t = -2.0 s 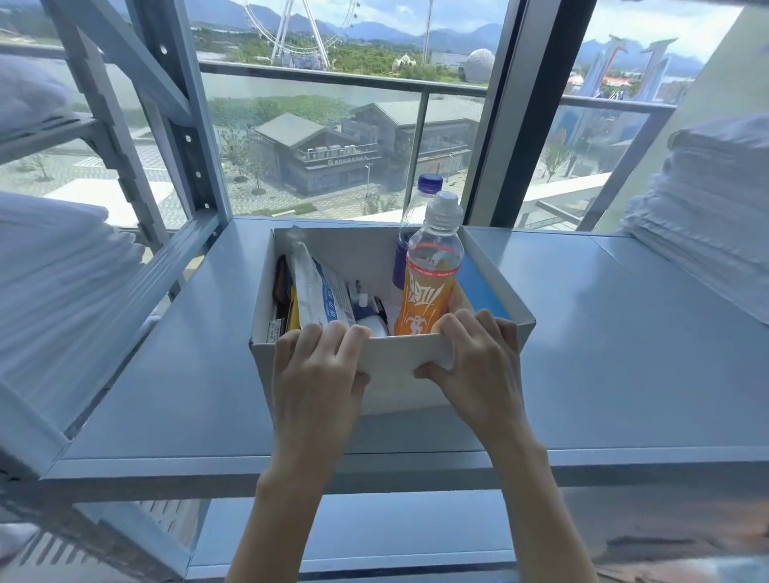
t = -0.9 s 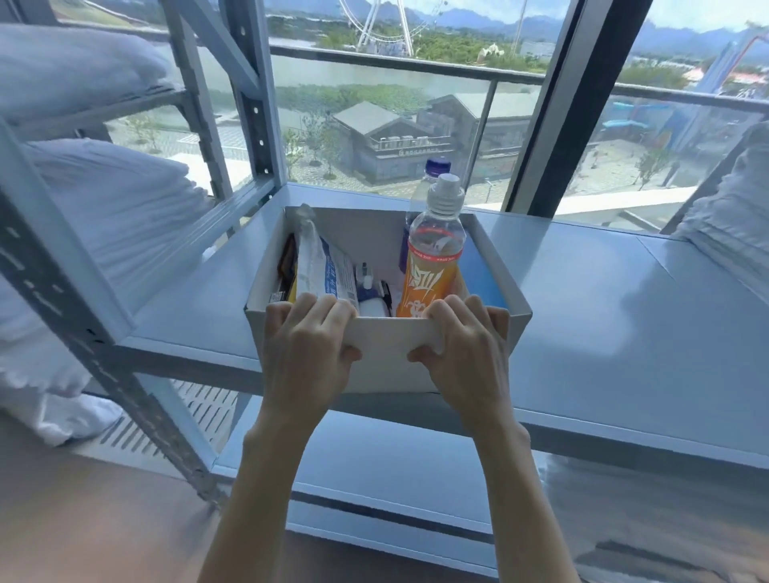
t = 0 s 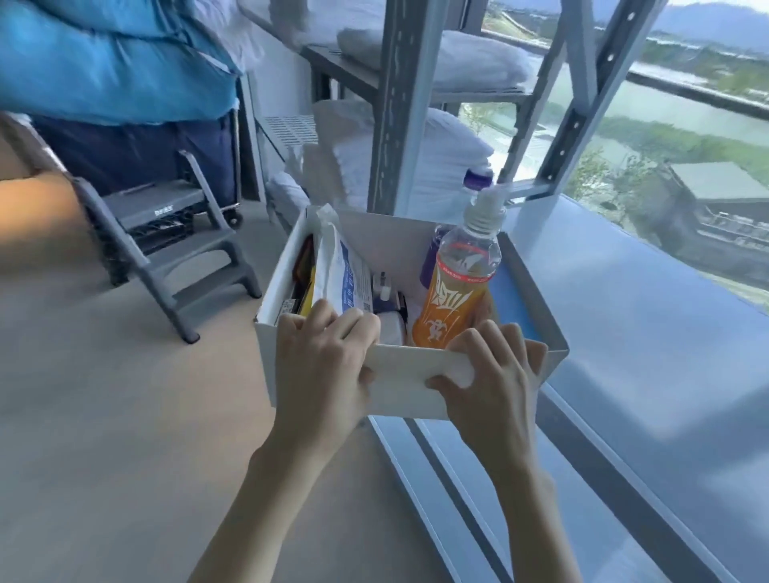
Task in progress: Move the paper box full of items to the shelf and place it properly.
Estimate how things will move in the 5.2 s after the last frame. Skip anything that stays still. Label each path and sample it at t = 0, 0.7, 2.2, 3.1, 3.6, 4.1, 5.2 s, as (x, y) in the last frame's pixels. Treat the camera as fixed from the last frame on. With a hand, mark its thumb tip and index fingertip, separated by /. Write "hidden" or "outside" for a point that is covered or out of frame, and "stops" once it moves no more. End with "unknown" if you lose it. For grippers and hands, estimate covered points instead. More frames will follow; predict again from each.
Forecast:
white paper box filled with bottles and items: (406, 315) outside outside outside outside outside outside
left hand: (353, 376)/(360, 356) outside outside outside outside outside outside
right hand: (429, 379)/(454, 355) outside outside outside outside outside outside

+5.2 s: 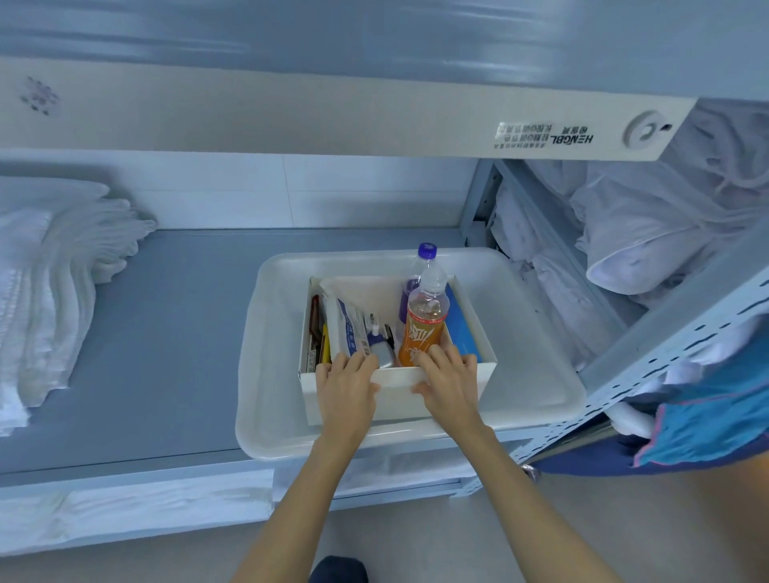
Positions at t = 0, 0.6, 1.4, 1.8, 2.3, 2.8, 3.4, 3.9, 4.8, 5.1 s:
white paper box filled with bottles and items: (394, 345) (394, 355) (410, 351) (428, 349) (446, 336) (445, 330) (443, 320) stops
white plastic tub: (396, 355) (396, 355) (396, 355) (396, 355) (396, 355) (396, 355) (396, 355) (396, 355) (397, 333) (397, 342)
left hand: (369, 401)/(373, 380) (382, 388)/(383, 383) (393, 378)/(400, 372) (416, 373)/(422, 375) (437, 366)/(444, 362) (425, 371)/(442, 346) (426, 366)/(434, 344) (430, 390)/(437, 376) (410, 408)/(416, 401) (408, 417)/(417, 411)
right hand: (416, 403)/(420, 374) (413, 392)/(414, 389) (432, 384)/(430, 380) (455, 381)/(456, 378) (475, 367)/(473, 363) (476, 388)/(483, 376) (496, 368)/(482, 355) (481, 390)/(483, 365) (473, 414)/(473, 393) (480, 417)/(475, 398)

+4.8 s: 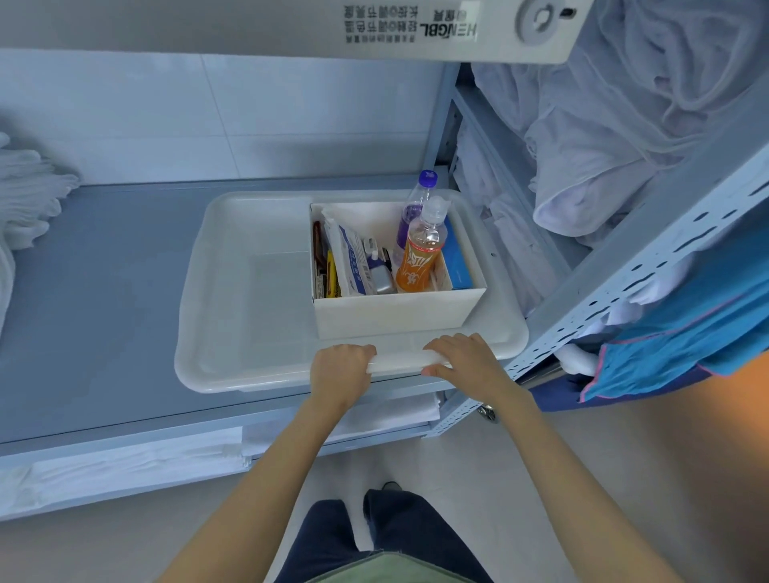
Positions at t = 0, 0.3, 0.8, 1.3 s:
left hand: (359, 363)/(367, 356) (357, 372)/(367, 365) (365, 378)/(353, 366) (365, 379)/(351, 372)

